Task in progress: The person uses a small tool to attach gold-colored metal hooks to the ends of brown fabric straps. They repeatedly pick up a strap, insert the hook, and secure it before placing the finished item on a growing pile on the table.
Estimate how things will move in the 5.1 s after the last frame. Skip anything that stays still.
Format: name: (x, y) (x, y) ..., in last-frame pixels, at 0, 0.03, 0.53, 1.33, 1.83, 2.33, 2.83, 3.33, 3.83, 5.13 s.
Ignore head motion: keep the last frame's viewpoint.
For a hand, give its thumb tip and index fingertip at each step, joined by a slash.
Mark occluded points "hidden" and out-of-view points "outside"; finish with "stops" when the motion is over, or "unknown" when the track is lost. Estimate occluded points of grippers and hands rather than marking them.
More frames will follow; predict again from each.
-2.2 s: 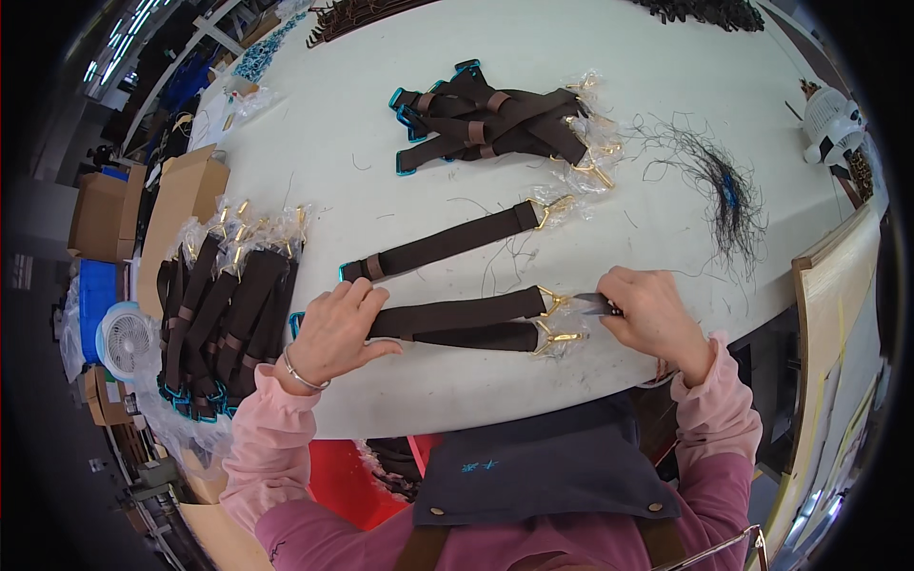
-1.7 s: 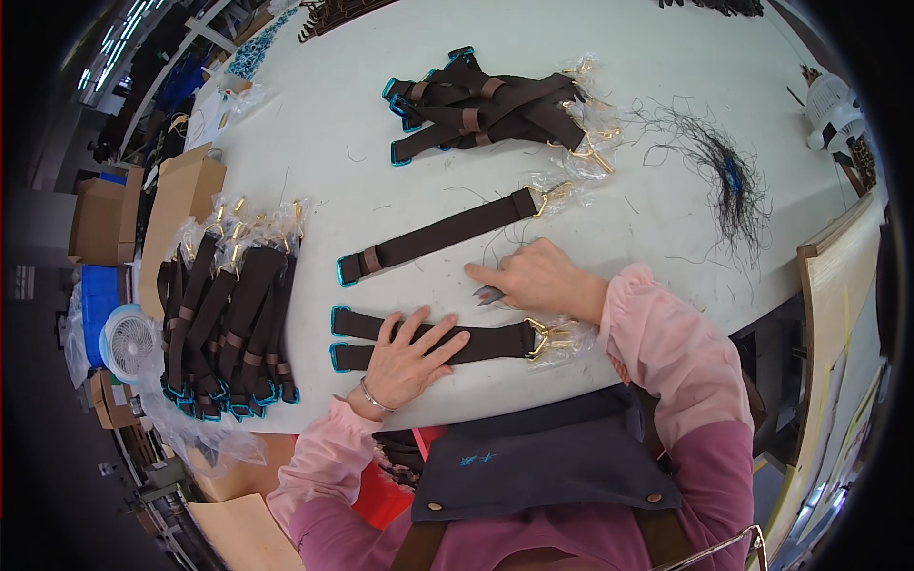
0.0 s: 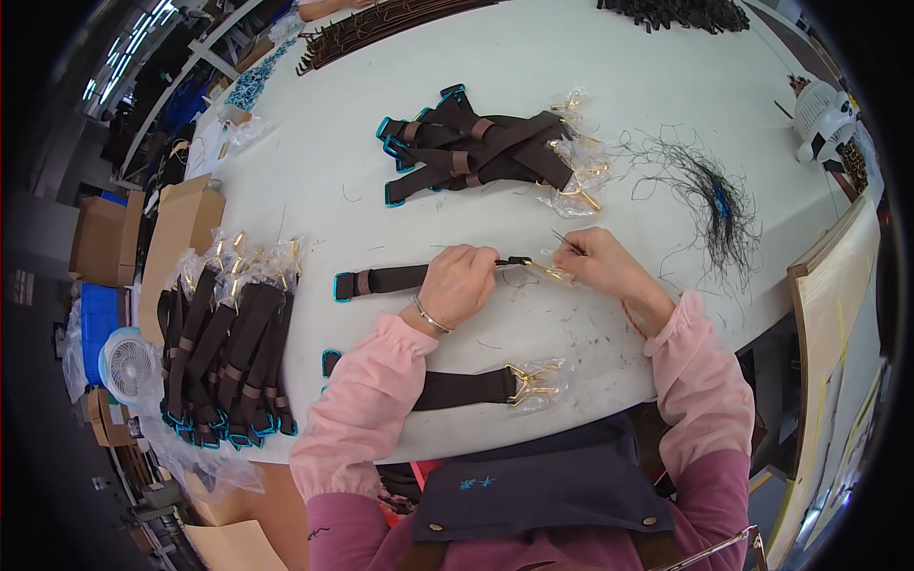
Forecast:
small metal thread snips: (571, 244) (572, 246) (565, 283) (536, 347) (536, 344) (538, 342) (560, 287) (582, 238) (560, 260) (532, 275)
brown strap with gold hook and blue buckle: (434, 274) (435, 274) (444, 304) (445, 320) (445, 317) (445, 316) (415, 281) (440, 298) (438, 287) (441, 301)
left hand: (485, 271)/(490, 258) (484, 272)/(489, 259) (485, 326)/(489, 313) (500, 356)/(497, 333) (499, 349)/(497, 326) (500, 350)/(498, 326) (477, 276)/(461, 274) (499, 290)/(494, 288) (502, 287)/(505, 275) (506, 267)/(506, 266)
right hand: (556, 257)/(569, 265) (556, 261)/(569, 270) (556, 307)/(559, 286) (539, 371)/(531, 346) (536, 364)/(528, 342) (535, 358)/(529, 337) (532, 315)/(538, 269) (573, 280)/(565, 256) (567, 293)/(546, 271) (541, 281)/(548, 273)

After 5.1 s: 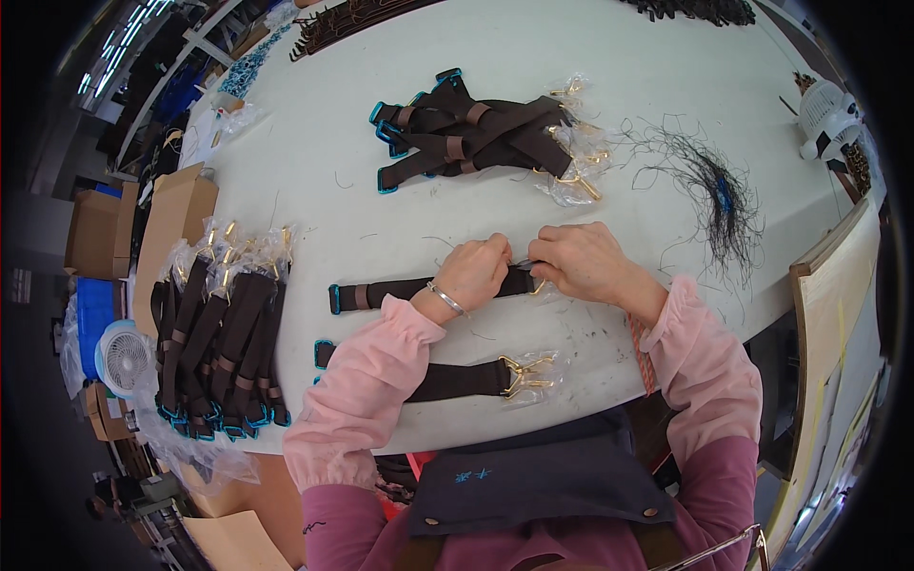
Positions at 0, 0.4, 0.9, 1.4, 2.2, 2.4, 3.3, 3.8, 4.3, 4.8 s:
small metal thread snips: (528, 264) (524, 265) (522, 264) (529, 263) (553, 269) (569, 249) (550, 272) stops
brown strap with gold hook and blue buckle: (434, 290) (435, 289) (435, 288) (435, 289) (439, 290) (455, 296) stops
left hand: (502, 255)/(501, 254) (503, 254)/(502, 255) (504, 252)/(501, 254) (502, 255)/(502, 254) (486, 254)/(478, 245) (491, 294)/(488, 269) (512, 272)/(515, 263) (522, 273)/(521, 266) stops
right hand: (538, 271)/(545, 262) (530, 273)/(540, 263) (530, 273)/(538, 263) (539, 271)/(547, 261) (558, 278)/(564, 267) (571, 263)/(580, 244) (553, 286)/(566, 275) (554, 287)/(566, 273) (553, 285)/(565, 276) (563, 288)/(562, 277)

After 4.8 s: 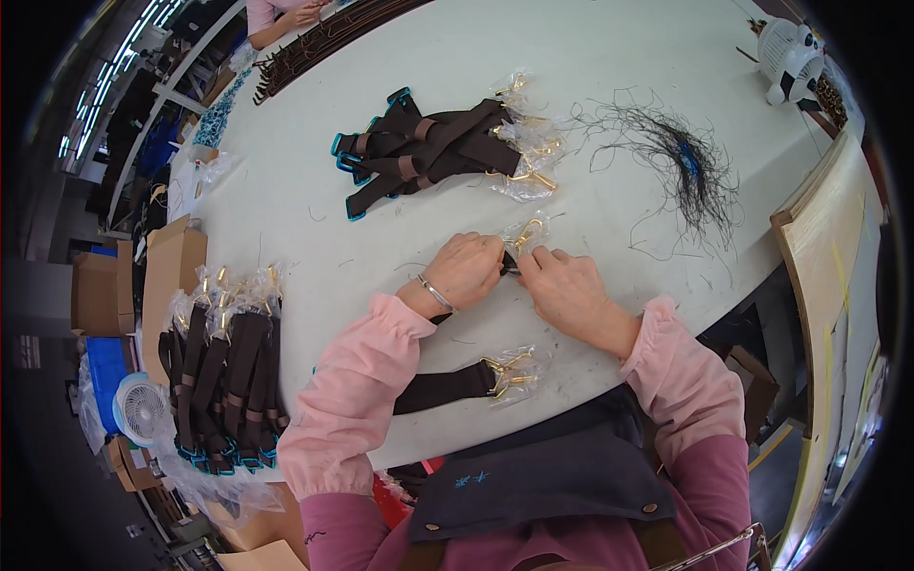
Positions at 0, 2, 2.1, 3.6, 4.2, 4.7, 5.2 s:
small metal thread snips: (518, 271) (548, 299) (550, 293) (451, 357) (581, 341) (642, 180) (571, 231)
brown strap with gold hook and blue buckle: (437, 313) (416, 364) (409, 375) hidden hidden hidden hidden
brown strap with gold hook and blue buckle: (414, 387) (406, 402) (399, 400) hidden hidden hidden hidden
left hand: (493, 268)/(492, 261) (380, 416)/(357, 366) (384, 419)/(367, 382) (414, 331)/(371, 271) (636, 242)/(634, 207) (398, 119)/(394, 107) (450, 143)/(443, 123)
right hand: (537, 282)/(534, 272) (535, 314)/(550, 302) (538, 303)/(548, 289) (460, 347)/(433, 336) (558, 347)/(555, 358) (627, 174)/(610, 176) (547, 236)/(545, 237)

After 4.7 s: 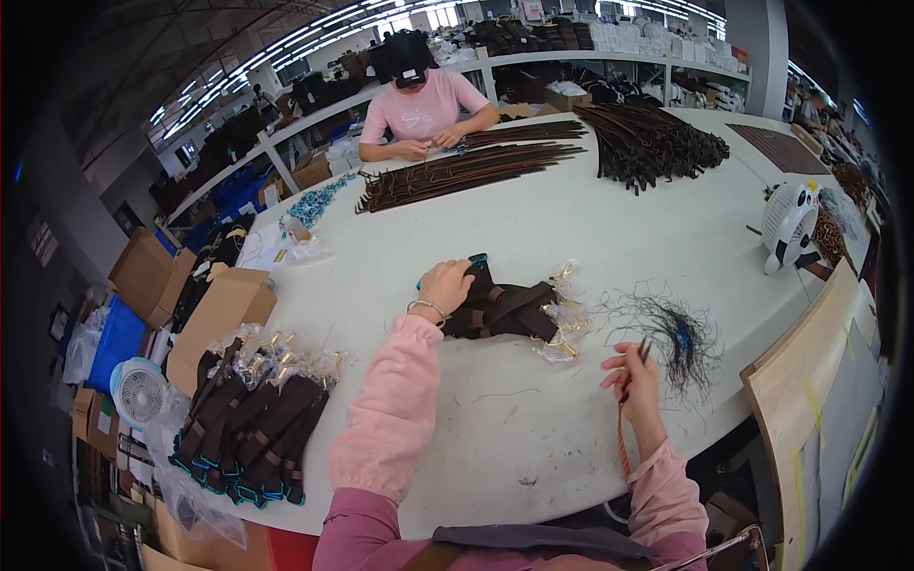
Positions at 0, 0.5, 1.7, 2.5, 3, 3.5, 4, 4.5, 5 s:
small metal thread snips: (643, 351) (583, 387) (564, 399) (545, 393) (533, 403) (526, 409) (524, 410) (525, 396) (550, 422)
brown strap with gold hook and blue buckle: (496, 313) (499, 309) (454, 422) (450, 422) (450, 424) (450, 425) (450, 424) (450, 423) (462, 414)
left hand: (476, 277)/(474, 266) (508, 306)/(507, 289) (461, 424)/(457, 412) (519, 432)/(501, 416) (508, 414)/(504, 412) (509, 410)/(506, 412) (508, 406)/(503, 409) (506, 403)/(501, 406) (522, 387)/(527, 377)
right hand: (632, 347)/(620, 348) (564, 389)/(562, 390) (556, 410)/(569, 408) (543, 403)/(553, 393) (538, 413)/(540, 401) (534, 414)/(535, 406) (531, 416)/(534, 407) (533, 413)/(540, 403) (556, 432)/(557, 416)

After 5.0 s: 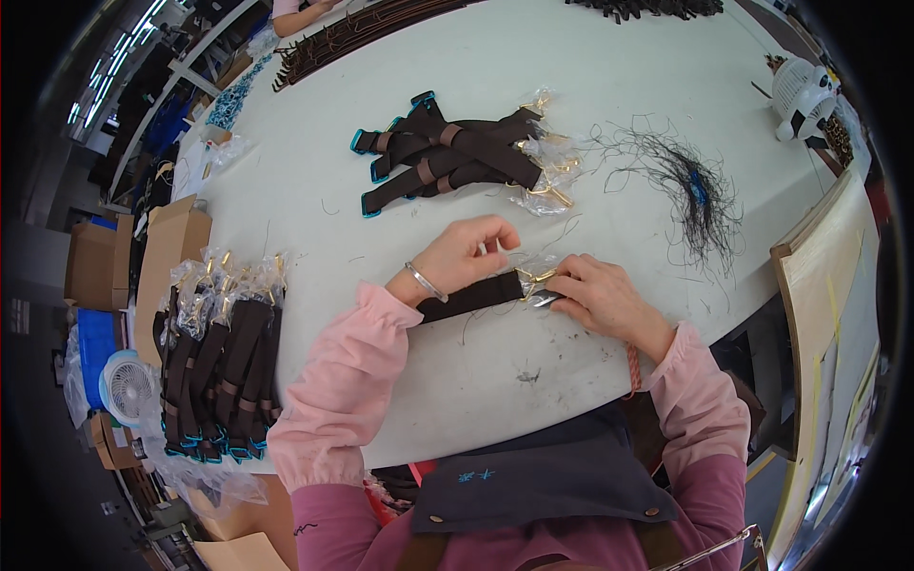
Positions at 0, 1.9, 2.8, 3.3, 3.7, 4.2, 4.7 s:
small metal thread snips: (547, 297) (527, 294) (522, 297) (526, 286) (529, 278) (533, 268) (548, 266)
left hand: (506, 256)/(511, 241) (511, 280)/(515, 271) (499, 296)/(499, 285) (499, 291)/(497, 282) (487, 282)/(486, 274) (449, 299)/(461, 275) (461, 285)/(466, 275)
right hand: (556, 309)/(555, 288) (536, 306)/(546, 298) (537, 305)/(541, 299) (534, 308)/(533, 300) (519, 310)/(519, 294) (543, 286)/(550, 264) (548, 278)/(560, 264)

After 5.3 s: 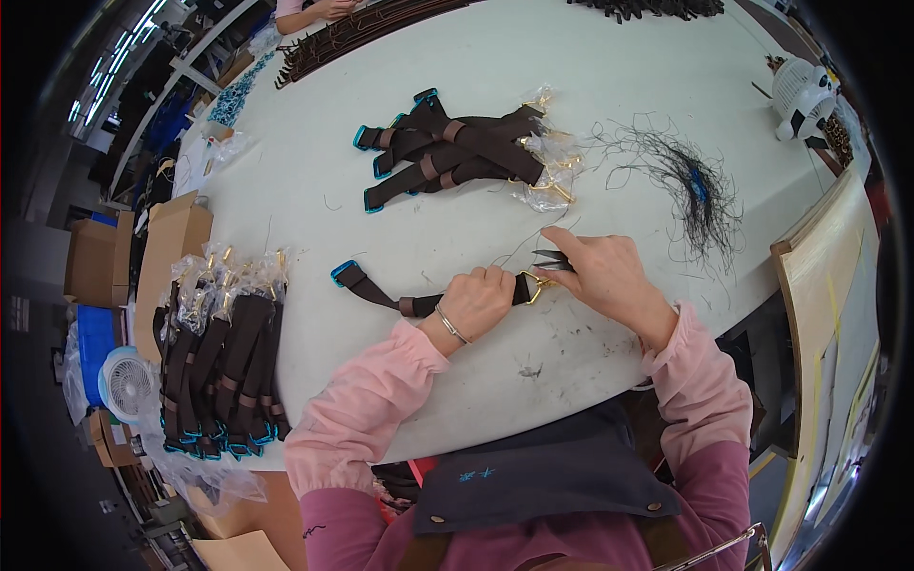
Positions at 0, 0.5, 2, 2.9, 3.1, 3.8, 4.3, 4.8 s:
small metal thread snips: (553, 260) (523, 274) (516, 277) (519, 275) (528, 269) (524, 307) (526, 305) (522, 300)
left hand: (494, 290)/(493, 289) (495, 277)/(498, 275) (497, 270)/(496, 271) (500, 269)/(502, 270) (497, 260)/(499, 266) (498, 259)/(503, 268) stops
right hand: (551, 271)/(563, 253) (534, 283)/(538, 270) (526, 287)/(533, 276) (545, 285)/(539, 276) (545, 284)/(549, 274) (533, 317)/(542, 308) stops

